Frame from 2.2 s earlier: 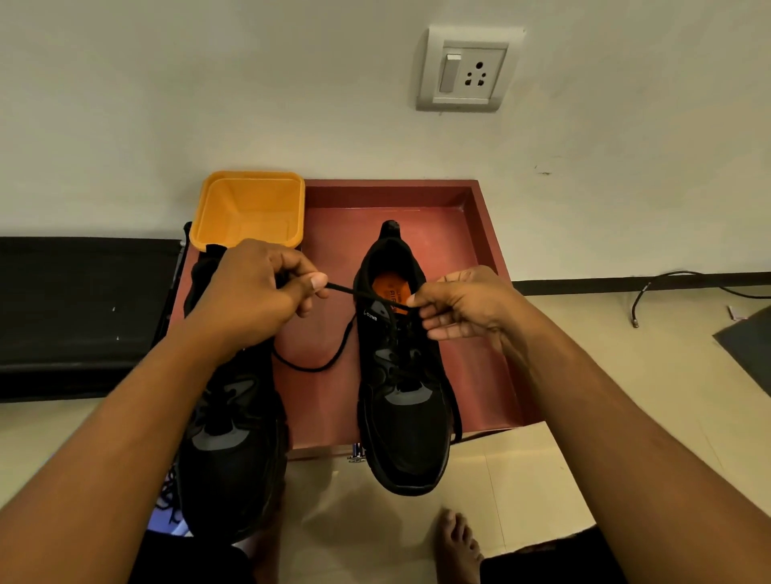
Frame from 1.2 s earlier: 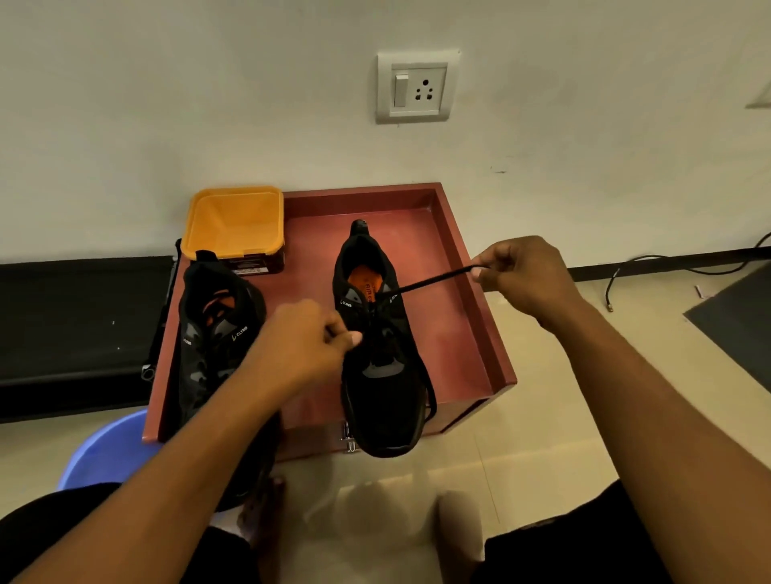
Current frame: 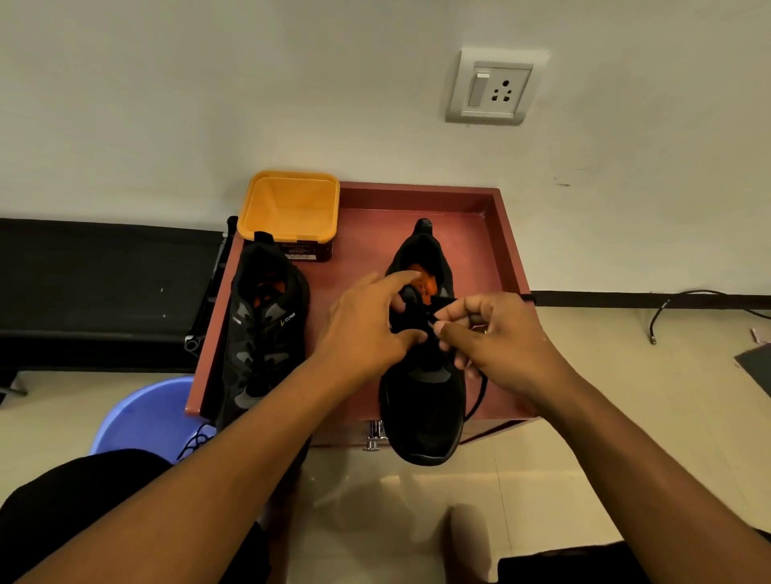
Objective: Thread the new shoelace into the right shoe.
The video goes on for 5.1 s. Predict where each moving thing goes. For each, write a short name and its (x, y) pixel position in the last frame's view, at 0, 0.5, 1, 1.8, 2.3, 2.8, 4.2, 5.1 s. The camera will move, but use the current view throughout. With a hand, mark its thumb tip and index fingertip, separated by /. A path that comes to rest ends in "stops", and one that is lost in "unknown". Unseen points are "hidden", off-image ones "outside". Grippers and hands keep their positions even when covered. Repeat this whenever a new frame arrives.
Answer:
black shoelace: (434, 323) (430, 323) (407, 321) (410, 318) (412, 329) (410, 309) (414, 308) (416, 293)
left hand: (428, 336)/(424, 275) (417, 333)/(425, 309) (380, 322)/(377, 325) (396, 319)/(394, 301) (408, 328)/(404, 327) (401, 307)/(398, 308) (408, 293)/(406, 273) (382, 286)/(391, 301)
right hand: (439, 323)/(436, 325) (431, 313)/(431, 318) (443, 324)/(439, 325) (424, 314)/(419, 313) (421, 317)/(421, 316) (420, 298)/(422, 289) (412, 293)/(414, 304) (435, 273)/(436, 278)

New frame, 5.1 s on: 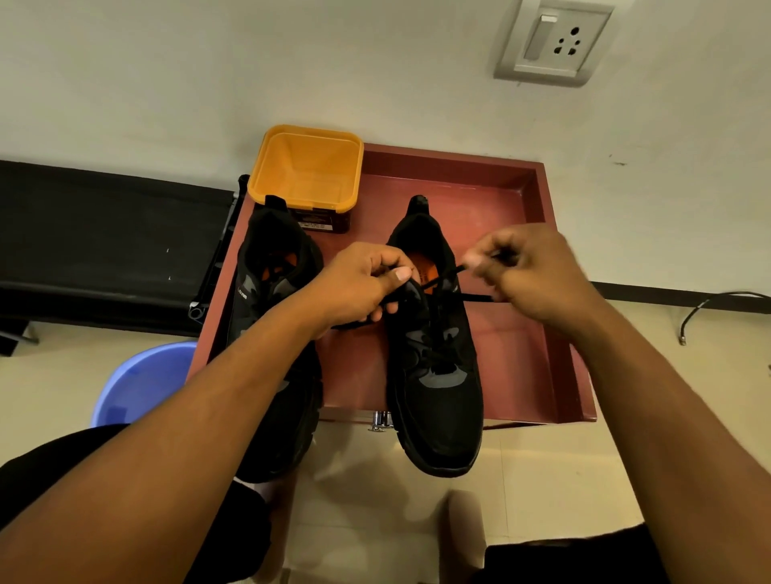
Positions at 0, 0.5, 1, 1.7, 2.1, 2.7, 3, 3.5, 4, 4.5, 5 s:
black sneaker: (434, 352) (432, 352) (431, 350) (437, 360) (439, 359) (444, 357) (429, 365) stops
black shoelace: (443, 279) (459, 273) (461, 273) (450, 290) (465, 290) (470, 261) (473, 269) (441, 307) (431, 306) (436, 302) (449, 297)
left hand: (405, 269)/(413, 286) (406, 260)/(414, 286) (407, 249)/(414, 284) (417, 240)/(424, 289) (417, 254)/(424, 286) (420, 253)/(424, 293) (424, 255)/(418, 296) (432, 304)/(412, 317) (414, 313)/(417, 315) (416, 307)/(432, 275) (396, 286)/(421, 278)
right hand: (467, 259)/(467, 265) (504, 250)/(497, 260) (498, 262)/(499, 264) (459, 264)/(460, 280) (476, 261)/(461, 251) (498, 232)/(495, 241) (512, 236)/(507, 247) (445, 293)/(437, 286) (436, 303)/(434, 310) (433, 285)/(439, 291) (454, 269)/(462, 299)

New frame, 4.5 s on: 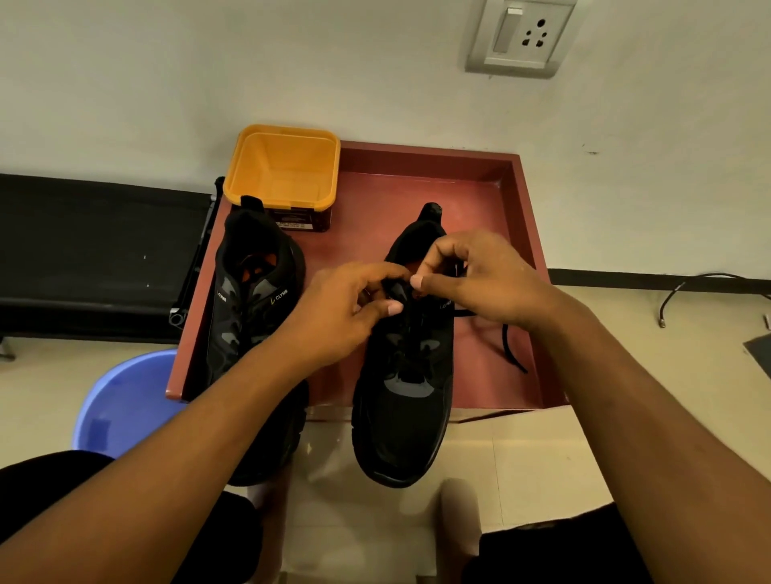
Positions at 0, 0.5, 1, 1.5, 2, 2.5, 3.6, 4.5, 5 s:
black sneaker: (406, 361) (412, 362) (417, 365) (424, 369) stops
black shoelace: (417, 295) (428, 289) (470, 348) (477, 362) (438, 296) (426, 309) (433, 298) (422, 303) (419, 302)
left hand: (397, 301)/(412, 269) (377, 281)/(401, 272) (409, 267)/(416, 266) (468, 293)/(470, 286) (247, 251)/(258, 243) (364, 299)/(346, 310) (402, 291)/(400, 322) (347, 274)/(347, 304) (303, 316)/(291, 324)
right hand: (413, 278)/(419, 284) (432, 261)/(441, 291) (508, 395)/(505, 411) (494, 391)/(497, 415) (543, 293)/(538, 309) (466, 297)/(459, 288) (470, 279)/(474, 299) (514, 243)/(518, 264) (510, 295)/(528, 308)

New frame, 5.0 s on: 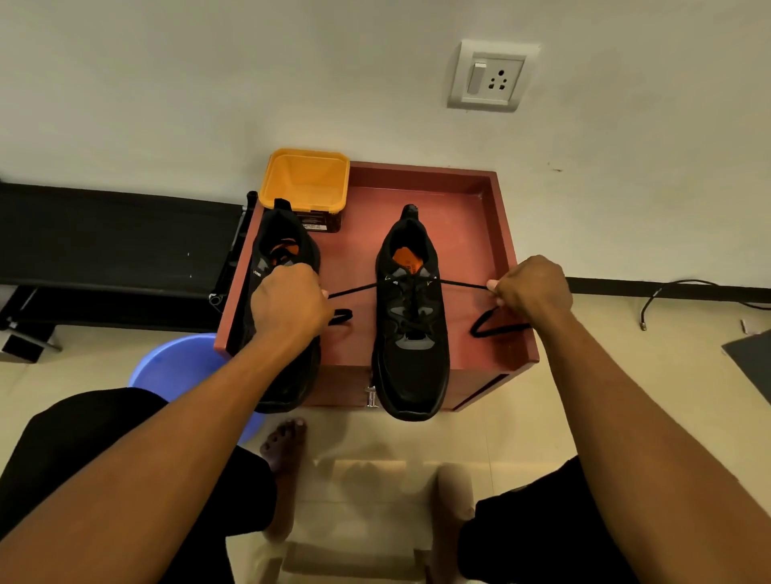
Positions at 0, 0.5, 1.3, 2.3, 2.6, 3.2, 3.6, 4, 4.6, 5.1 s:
black shoelace: (411, 282) (412, 271) (431, 274) (487, 66) (492, 45) (476, 48) (475, 125) (448, 156) (463, 155) (446, 202)
left hand: (321, 289)/(311, 296) (322, 252)/(320, 274) (349, 224)/(335, 244) outside outside outside (498, 58)/(512, 84) (482, 94)/(496, 81) (476, 106)/(476, 95) (423, 205)/(428, 195)
right hand: (486, 279)/(500, 289) (500, 230)/(503, 248) (525, 234)/(536, 241) outside outside outside outside (471, 155)/(460, 141) (461, 165)/(441, 165) (447, 208)/(438, 202)

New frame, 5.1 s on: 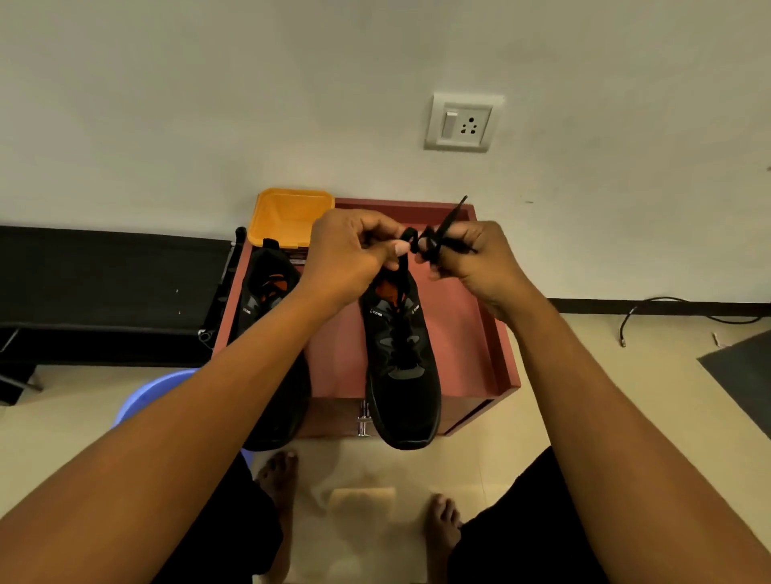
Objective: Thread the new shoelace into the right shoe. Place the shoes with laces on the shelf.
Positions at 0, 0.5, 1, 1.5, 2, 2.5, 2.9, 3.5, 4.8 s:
black sneaker: (401, 356) (401, 356) (397, 351) (391, 353) (391, 352) (384, 359) (397, 365) (373, 310) (354, 311)
black sneaker: (275, 361) (275, 361) (275, 361) (275, 361) (275, 361) (275, 361) (250, 364) (352, 382) (423, 342)
black shoelace: (424, 243) (408, 250) (393, 292) (396, 327) (399, 333) (391, 344) (402, 360) hidden (354, 301)
left hand: (402, 247)/(406, 238) (384, 239)/(380, 242) (376, 292)/(377, 292) (369, 291)/(375, 297) (381, 304)/(374, 288) (364, 295)/(364, 286) (305, 331)/(285, 312) (320, 332)/(308, 345) (406, 374)/(374, 372)
right hand: (426, 247)/(416, 243) (402, 261)/(397, 263) (401, 278)/(401, 279) (398, 294)/(383, 281) (401, 291)/(391, 300) (375, 288)/(395, 304) (383, 328)/(388, 319) (378, 304)/(365, 290) (432, 360)/(448, 358)

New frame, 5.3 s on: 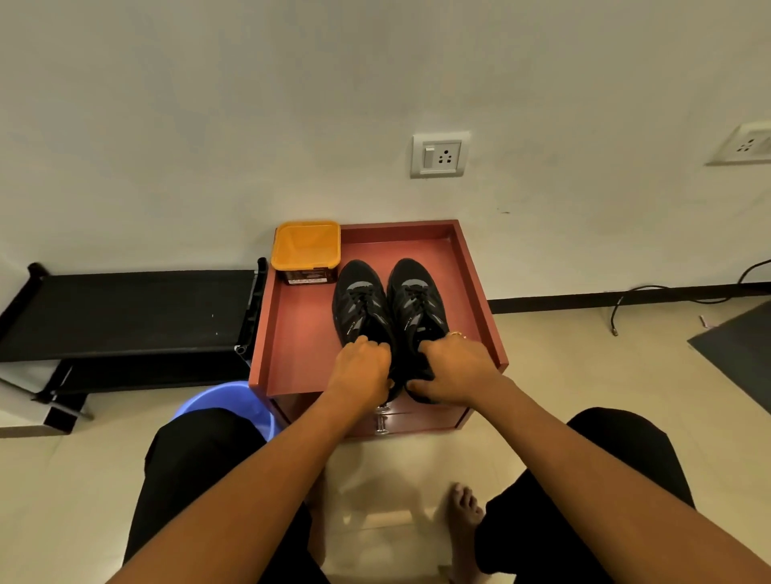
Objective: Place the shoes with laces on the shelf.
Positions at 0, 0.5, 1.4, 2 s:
black sneaker: (363, 315) (363, 306) (67, 255) (89, 299)
black sneaker: (417, 315) (427, 318) (33, 257) (90, 285)
black shoelace: (360, 303) (362, 292) (60, 242) (85, 287)
left hand: (393, 377)/(381, 357) (372, 360)/(369, 343) (87, 308)/(78, 288) (78, 344)/(80, 324)
right hand: (414, 378)/(427, 358) (437, 357)/(432, 341) (152, 309)/(152, 296) (130, 337)/(128, 328)

